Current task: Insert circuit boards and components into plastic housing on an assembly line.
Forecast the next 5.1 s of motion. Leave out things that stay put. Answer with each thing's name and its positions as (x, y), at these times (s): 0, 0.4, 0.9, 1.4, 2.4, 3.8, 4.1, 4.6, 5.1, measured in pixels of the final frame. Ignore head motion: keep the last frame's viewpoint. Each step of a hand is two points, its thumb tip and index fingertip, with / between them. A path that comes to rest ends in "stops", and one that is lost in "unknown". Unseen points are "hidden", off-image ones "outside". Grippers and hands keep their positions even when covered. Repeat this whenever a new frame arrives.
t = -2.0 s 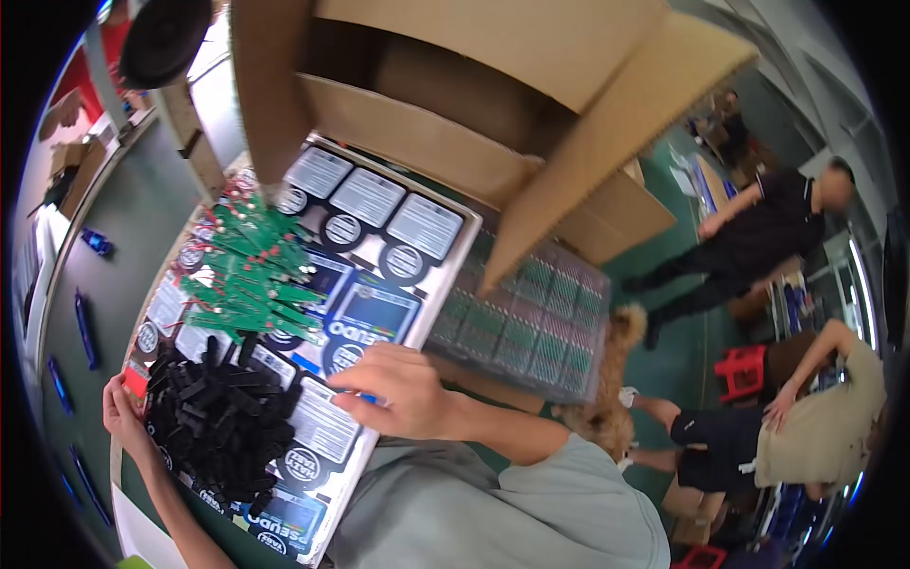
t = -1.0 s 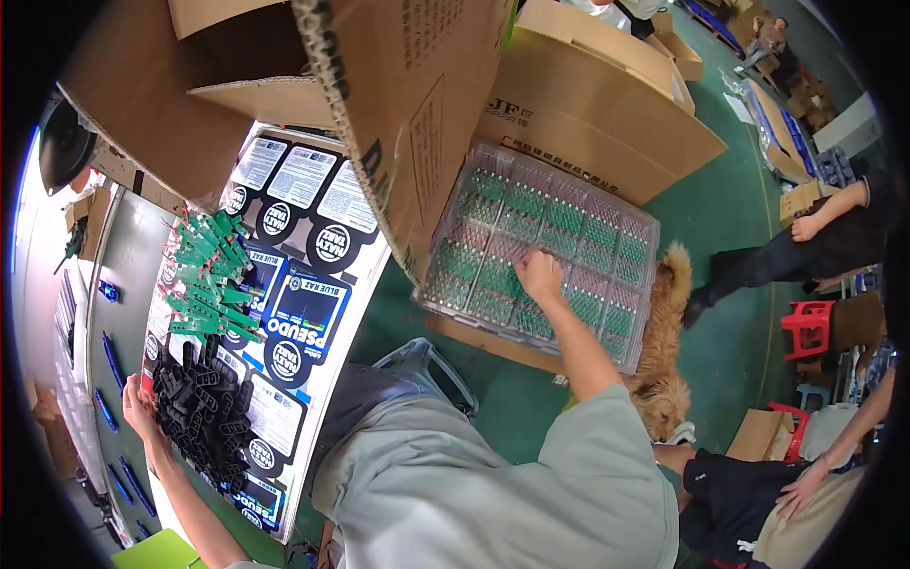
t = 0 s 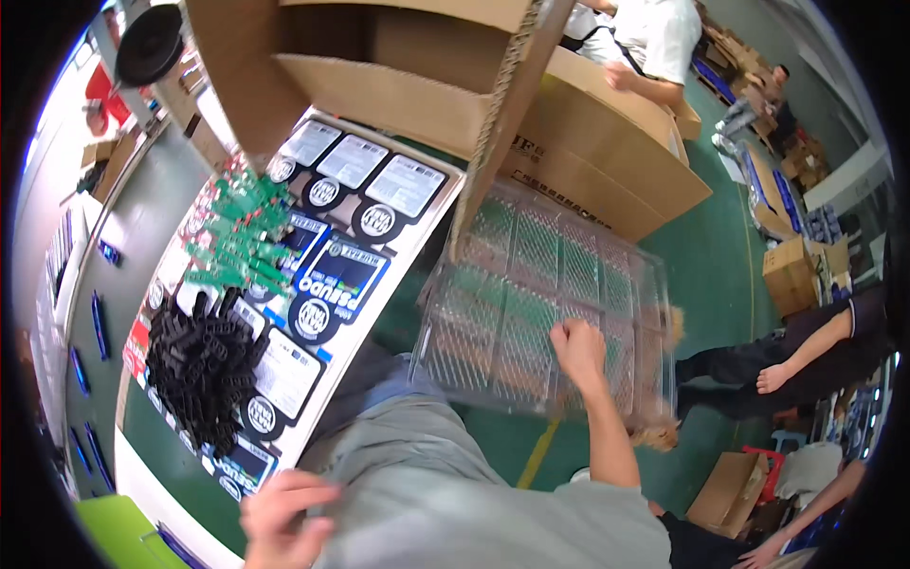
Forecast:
clear plastic tray: (547, 313) (548, 391) (506, 360) (471, 309) (455, 295) (412, 200) (402, 193) (389, 190) (403, 191)
left hand: (336, 524)/(325, 490) (430, 397)/(407, 363) (356, 384)/(364, 371) (368, 360)/(363, 332) (385, 309)/(375, 292) (342, 382)/(341, 379) (335, 391)/(335, 390) (330, 403)/(326, 402) (335, 403)/(322, 413)
right hand: (558, 328)/(564, 335) (563, 400)/(577, 407) (525, 360)/(540, 352) (488, 404)/(513, 356) (472, 308)/(483, 306) (398, 233)/(400, 237) (402, 220)/(405, 220) (386, 214)/(384, 215) (398, 224)/(403, 232)

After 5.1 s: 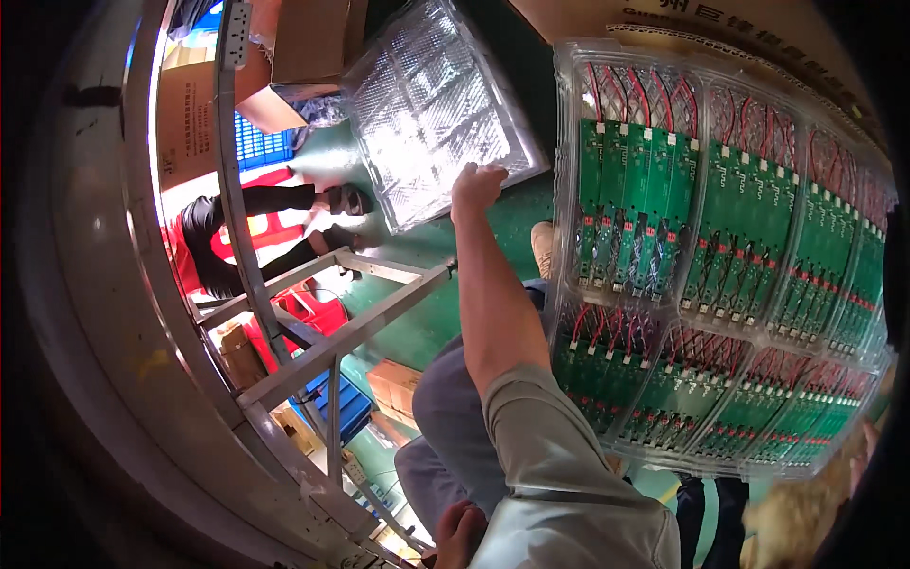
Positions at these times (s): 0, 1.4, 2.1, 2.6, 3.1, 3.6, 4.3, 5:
clear plastic tray: (441, 114) (455, 137) hidden hidden hidden hidden hidden hidden
panel of green circuit boards: (600, 381) (600, 381) (613, 341) (660, 445) outside outside (273, 524) (246, 555)
left hand: (469, 509)/(469, 498) (466, 503)/(467, 491) (470, 526)/(473, 511) outside outside (282, 563)/(276, 554) (272, 519)/(269, 511) (278, 550)/(275, 534)
right hand: (471, 165)/(488, 168) (411, 301)/(416, 280) (620, 306)/(622, 266) (649, 404)/(645, 390) outside (270, 561)/(229, 554) (273, 521)/(263, 508) (250, 547)/(261, 530)

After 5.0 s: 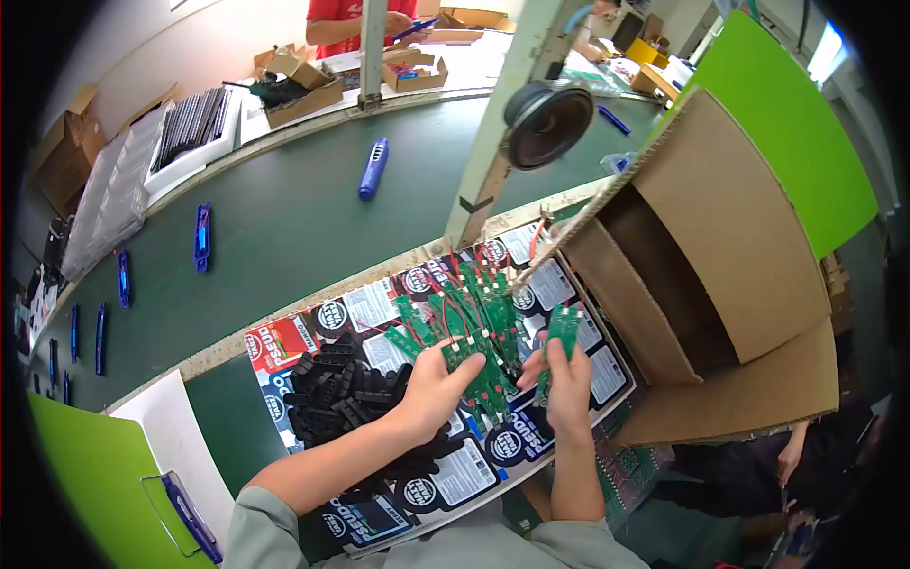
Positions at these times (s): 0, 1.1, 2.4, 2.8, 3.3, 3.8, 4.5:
panel of green circuit boards: (560, 341) (545, 349) (540, 385) (553, 354) (530, 330) (514, 328) (528, 317)
left hand: (482, 358)/(485, 346) (550, 313)/(559, 313) (545, 361)/(549, 334) (564, 347)/(570, 342) (536, 317)/(542, 311) (525, 301)/(534, 300) (531, 315)/(542, 305)
right hand: (555, 341)/(536, 340) (542, 328)/(533, 317) (550, 362)/(545, 358) (560, 355)/(551, 342) (533, 336)/(526, 325) (560, 324)/(562, 324) (523, 333)/(514, 326)

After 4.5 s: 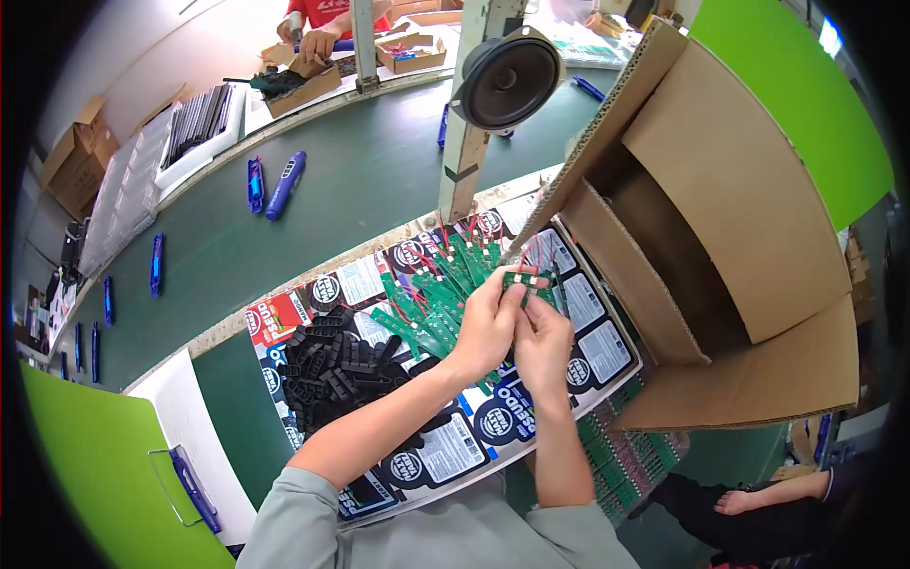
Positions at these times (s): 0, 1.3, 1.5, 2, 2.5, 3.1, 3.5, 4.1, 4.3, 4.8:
blue plastic housing: (286, 185) (259, 183) (264, 177) (223, 271) (237, 299) (240, 305) (286, 302) (273, 308) (249, 316) (226, 323)
black plastic insert: hidden hidden hidden (329, 318) (342, 276) (325, 291) (318, 302) (328, 307) (335, 301) (331, 299)
green circuit board with red wire: hidden hidden hidden hidden hidden hidden hidden (507, 289) (405, 329) (206, 342)
left hand: (522, 285)/(535, 275) (275, 194)/(261, 186) (277, 194)/(264, 182) (255, 261)/(269, 248) (285, 292)/(305, 278) (325, 315)/(327, 295) (314, 320)/(322, 307) (324, 324)/(333, 311) (328, 321)/(336, 294) (311, 318)/(329, 293)
right hand: (516, 304)/(508, 298) (547, 318)/(558, 301) (484, 314)/(487, 296) (339, 323)/(328, 313) (344, 273)/(340, 258) (330, 284)/(344, 245) (459, 290)/(468, 272) (553, 286)/(549, 267) (488, 313)/(488, 284) (337, 320)/(330, 294)

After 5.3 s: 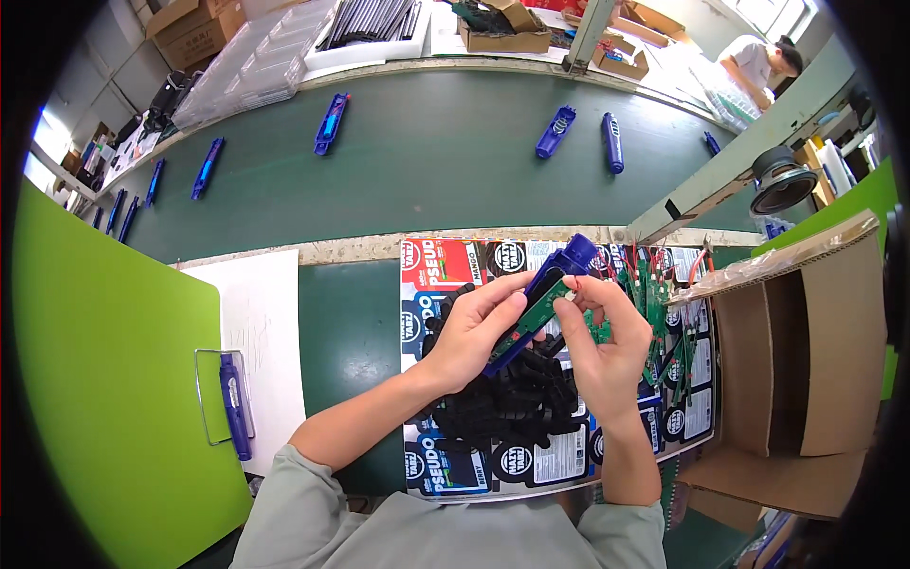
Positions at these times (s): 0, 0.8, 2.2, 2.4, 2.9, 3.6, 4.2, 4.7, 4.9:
blue plastic housing: (540, 299) (462, 170) (290, 177) stops
blue plastic housing: (555, 131) (555, 131) (560, 140) (604, 204) (644, 252) (642, 257) (588, 270) stops
black plastic insert: hidden hidden (586, 274) (587, 231) (580, 247) (541, 245) (576, 260) (581, 266) (578, 267)
green circuit board with red wire: (537, 313) (463, 164) (294, 173) stops
green circuit board with red wire: hidden hidden hidden hidden hidden (672, 362) (606, 329) (575, 297) (576, 295)
left hand: (522, 296)/(543, 275) (429, 182)/(427, 156) (508, 164)/(515, 148) (530, 226)/(544, 204) (558, 261)/(555, 246) (526, 259)/(533, 242) (553, 268)/(566, 260) (553, 268)/(569, 263) (553, 267)/(571, 268)
right hand: (562, 308)/(568, 281) (585, 316)/(592, 302) (596, 273)/(600, 262) (599, 233)/(604, 224) (591, 246)/(635, 222) (680, 346)/(689, 337) (635, 323)/(651, 301) (594, 290)/(604, 270) (596, 286)/(601, 267)

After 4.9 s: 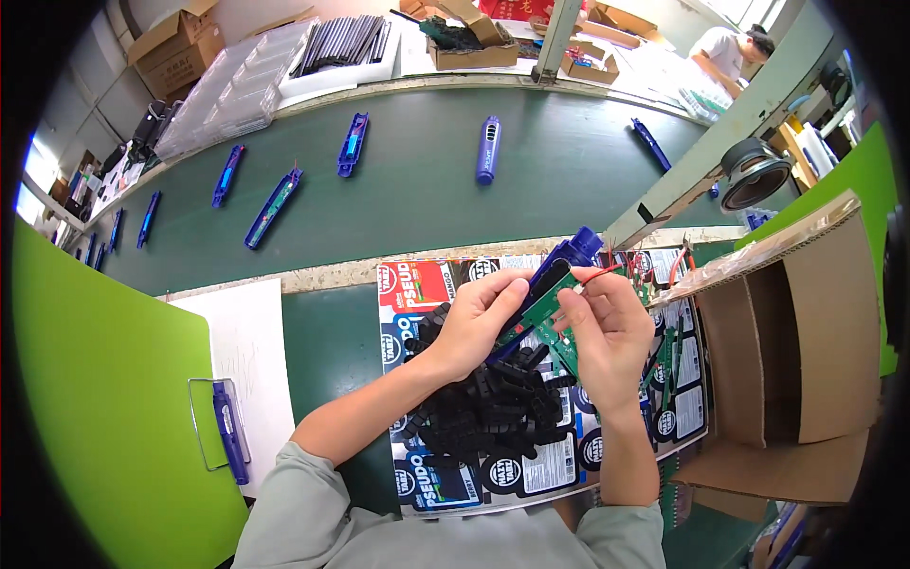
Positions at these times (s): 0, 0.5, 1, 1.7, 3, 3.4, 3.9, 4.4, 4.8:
blue plastic housing: (545, 287) (560, 281) (386, 173) (369, 195) stops
blue plastic housing: (488, 149) (488, 149) (488, 149) (483, 127) (614, 304) (628, 294) (605, 298) (588, 300) (551, 293)
black plastic insert: hidden hidden (506, 370) (561, 330) (548, 291) (532, 279) (538, 286) (539, 288) (554, 277)
green circuit board with red wire: (540, 309) (554, 286) (387, 172) (374, 191) stops
green circuit board with red wire: hidden hidden hidden hidden hidden (676, 349) (659, 361) (652, 363) (671, 378)
left hand: (522, 281)/(542, 279) (531, 302)/(540, 272) (372, 188)/(370, 178) (452, 156)/(441, 142) (518, 305)/(521, 290) (518, 296)/(523, 278) (523, 302)/(528, 284) (523, 306)/(528, 285) (533, 285)/(550, 280)
right hand: (565, 296)/(569, 278) (560, 283)/(598, 240) (509, 380)/(516, 367) (561, 344)/(565, 306) (563, 294)/(606, 256) (687, 330)/(691, 326) (672, 335)/(679, 330) (669, 339)/(675, 336) (684, 369)/(696, 350)

